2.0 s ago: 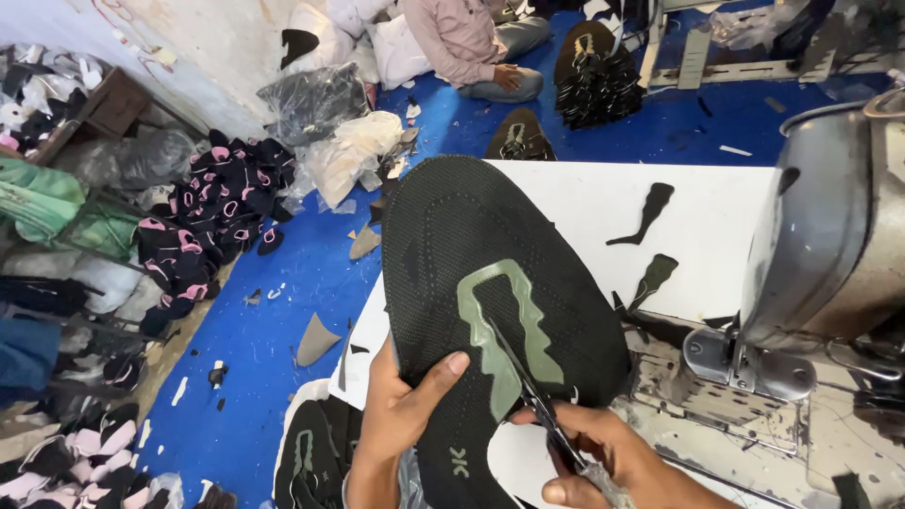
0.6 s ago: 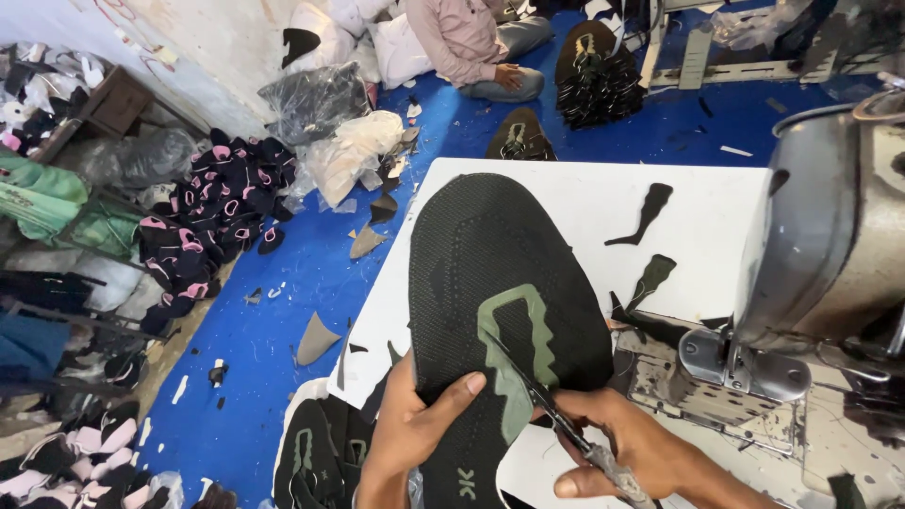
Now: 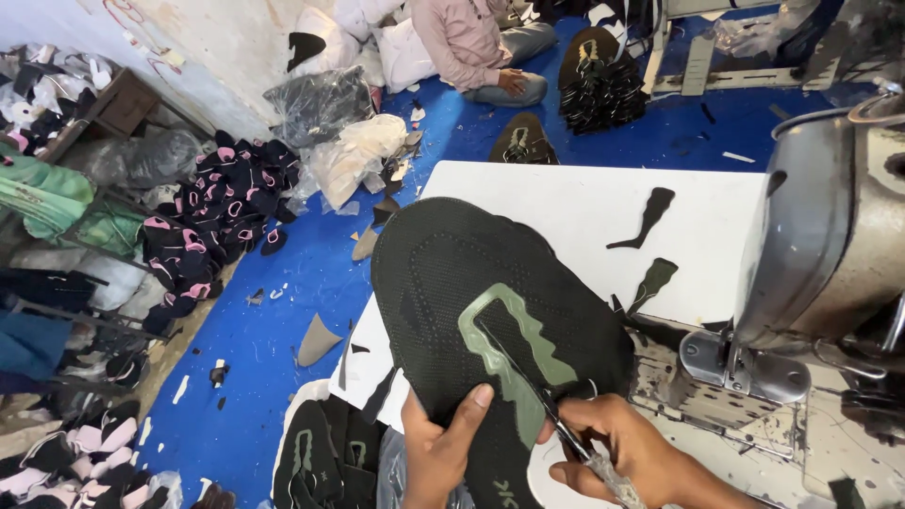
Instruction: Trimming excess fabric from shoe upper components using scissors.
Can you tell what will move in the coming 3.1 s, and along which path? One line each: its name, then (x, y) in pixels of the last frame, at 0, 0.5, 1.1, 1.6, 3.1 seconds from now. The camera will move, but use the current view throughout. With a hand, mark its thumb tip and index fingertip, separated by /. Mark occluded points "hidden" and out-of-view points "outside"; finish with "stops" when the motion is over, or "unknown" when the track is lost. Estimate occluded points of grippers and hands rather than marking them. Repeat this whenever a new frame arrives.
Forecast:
black shoe upper with green trim: (498, 322) (509, 331) (512, 333) (519, 338) (524, 350)
left hand: (484, 390)/(477, 363) (483, 370)/(466, 328) (485, 368)/(470, 318) (505, 384)/(500, 370) (497, 373)/(486, 333)
right hand: (559, 473)/(550, 448) (562, 478)/(547, 393) (555, 477)/(570, 453) (565, 471)/(576, 449) (591, 479)/(565, 401)

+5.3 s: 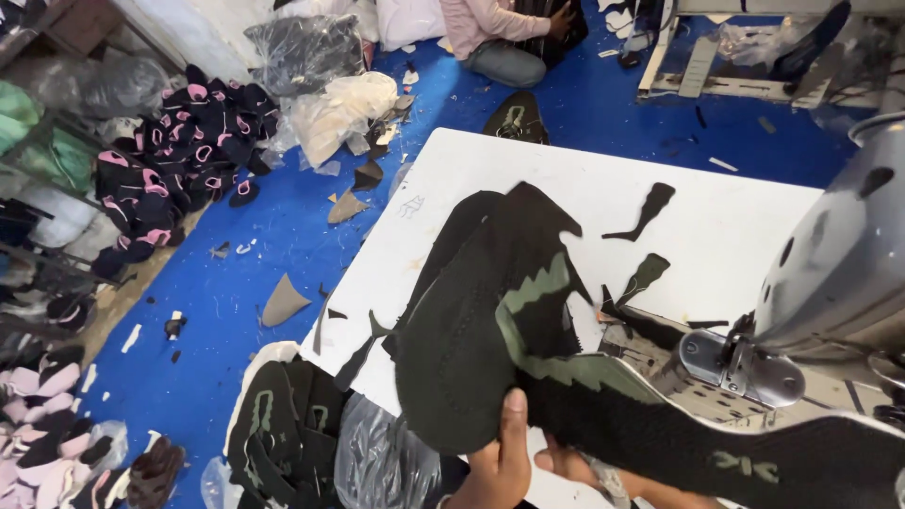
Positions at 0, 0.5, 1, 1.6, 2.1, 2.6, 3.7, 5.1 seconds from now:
metal scissors with wrapped handle: hidden hidden hidden (597, 474) (579, 473) (477, 402) (496, 326) hidden
black shoe upper with green trim: (516, 346) (491, 349) (495, 354) (497, 364) (481, 379) (469, 383) (475, 333) (450, 325)
left hand: (513, 405)/(492, 383) (431, 371)/(424, 316) (433, 373)/(418, 319) (448, 393)/(438, 341) (436, 381)/(429, 323) (413, 412)/(391, 360) (427, 350)/(410, 334) (433, 348)/(427, 345)

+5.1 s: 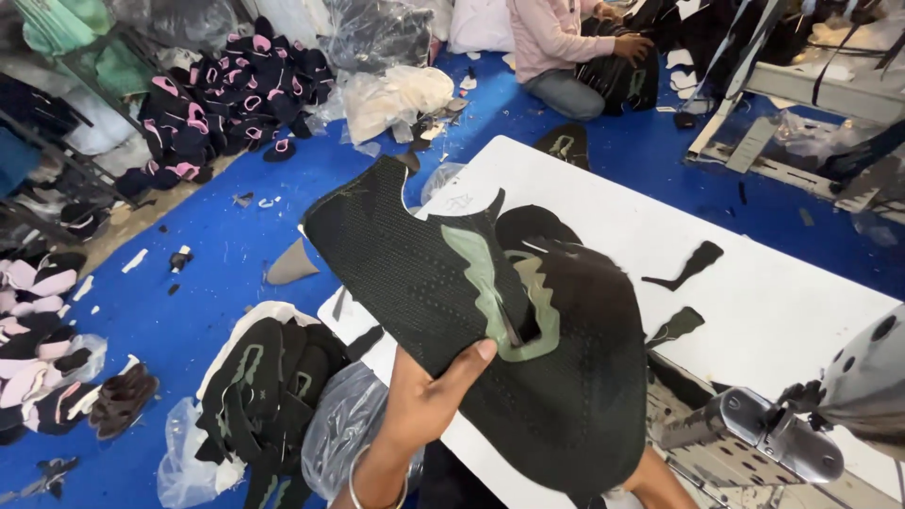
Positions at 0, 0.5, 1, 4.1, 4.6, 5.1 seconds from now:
black shoe upper with green trim: (512, 325) (519, 331) (518, 333) (550, 346) (576, 364) (563, 362)
left hand: (490, 344)/(484, 339) (500, 350)/(493, 329) (492, 352)/(489, 326) (515, 335)/(513, 305) (532, 345)/(533, 329) (521, 341)/(522, 318)

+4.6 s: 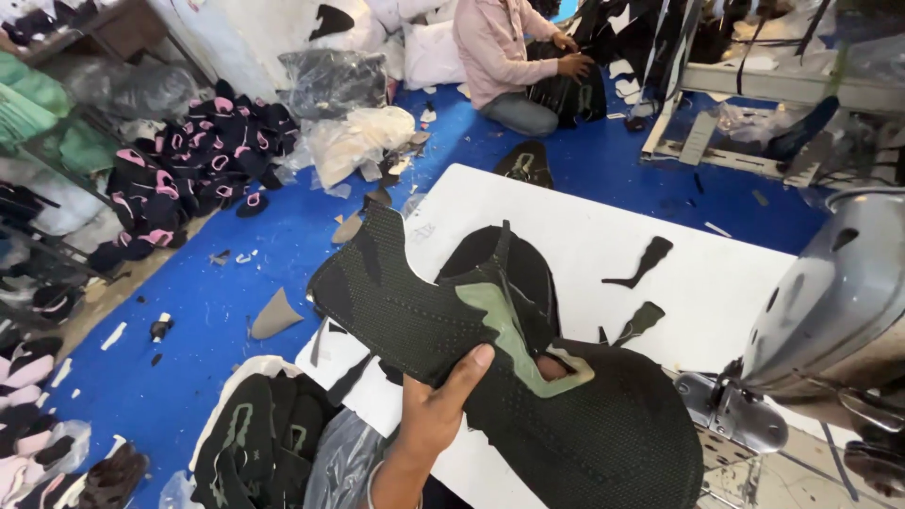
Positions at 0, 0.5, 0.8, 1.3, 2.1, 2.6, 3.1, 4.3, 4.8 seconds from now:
metal scissors with wrapped handle: hidden hidden (512, 353) (498, 365) (523, 465) (525, 387) (509, 366) (501, 366) (577, 337)
black shoe upper with green trim: (526, 365) (515, 365) (510, 370) (483, 375) (315, 275) (426, 378) (428, 376) (446, 385) (165, 357)
left hand: (483, 353)/(483, 337) (473, 351)/(472, 328) (467, 351)/(466, 327) (442, 364)/(441, 338) (284, 254)/(260, 220) (411, 324)/(402, 286) (407, 323)/(404, 289) (402, 345)/(400, 322) (79, 368)/(59, 364)

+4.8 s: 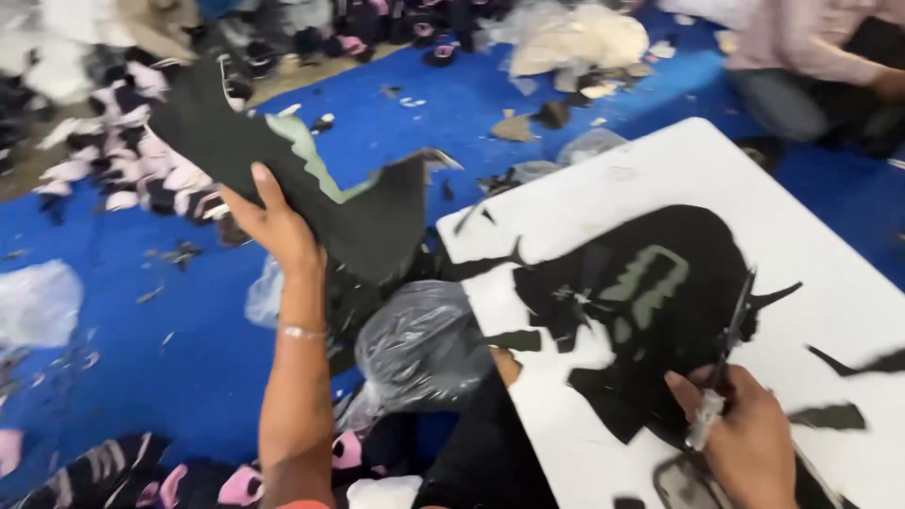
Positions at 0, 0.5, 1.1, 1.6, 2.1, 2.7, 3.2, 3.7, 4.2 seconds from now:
metal scissors with wrapped handle: (721, 368) (630, 358) (629, 372) (681, 351) (726, 348) (639, 449) (635, 447) (650, 455) (640, 450)
black shoe upper with green trim: (318, 198) (323, 303) stops
black shoe upper with green trim: (648, 294) (648, 294) (590, 293) (617, 277) (567, 271) (580, 241) (589, 265) (580, 254) (584, 249)
left hand: (271, 174)/(254, 164) (431, 412)/(425, 411) (581, 268)/(550, 240) (595, 245)/(579, 220) (533, 259)/(528, 239) (560, 292)/(560, 269) (569, 310)/(576, 285) (583, 319)/(580, 300) (582, 313)/(581, 296)
right hand: (669, 376)/(694, 386) (600, 388)/(624, 391) (603, 388)/(628, 387) (649, 371)/(648, 349) (698, 358)/(682, 330) (595, 435)/(585, 392) (600, 434)/(606, 390) (596, 445)/(591, 411) (602, 421)/(617, 381)

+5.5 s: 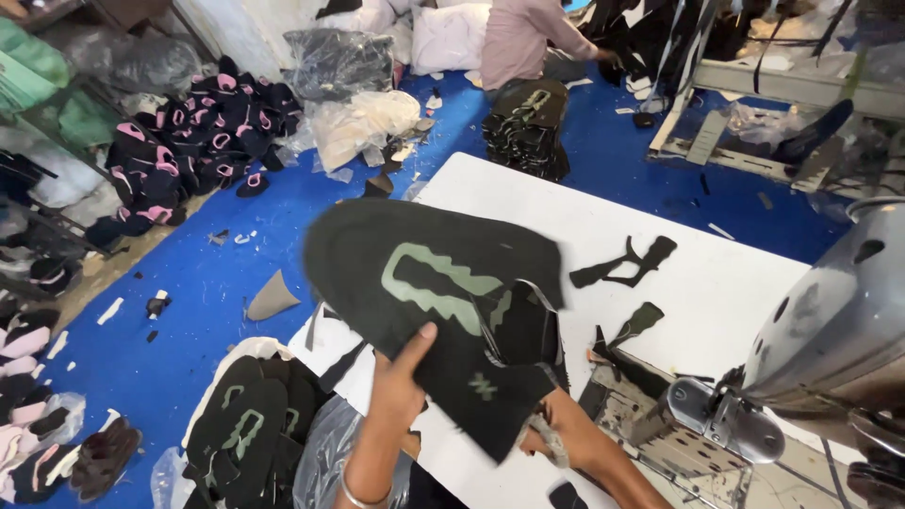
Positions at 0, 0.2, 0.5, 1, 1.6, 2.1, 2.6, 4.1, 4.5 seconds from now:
metal scissors with wrapped handle: (534, 417) (513, 353) (514, 348) (520, 339) (509, 374) (482, 387) (490, 382) (495, 382) (496, 392)
black shoe upper with green trim: (438, 288) (457, 297) (458, 305) (465, 309) (454, 301) (450, 306) (474, 312) (485, 312) (481, 319)
left hand: (428, 330)/(433, 320) (453, 344)/(452, 328) (462, 357)/(460, 339) (470, 359)/(468, 340) (438, 350)/(443, 333) (429, 312)/(418, 281) (437, 326)/(432, 291) (447, 328)/(445, 301) (448, 334)/(447, 301)
right hand: (517, 438)/(524, 412) (523, 419)/(520, 368) (516, 400)/(515, 363) (518, 402)/(501, 362) (521, 427)/(516, 406) (481, 441)/(471, 416) (496, 443)/(461, 398) (482, 439)/(475, 399) (487, 448)/(476, 418)

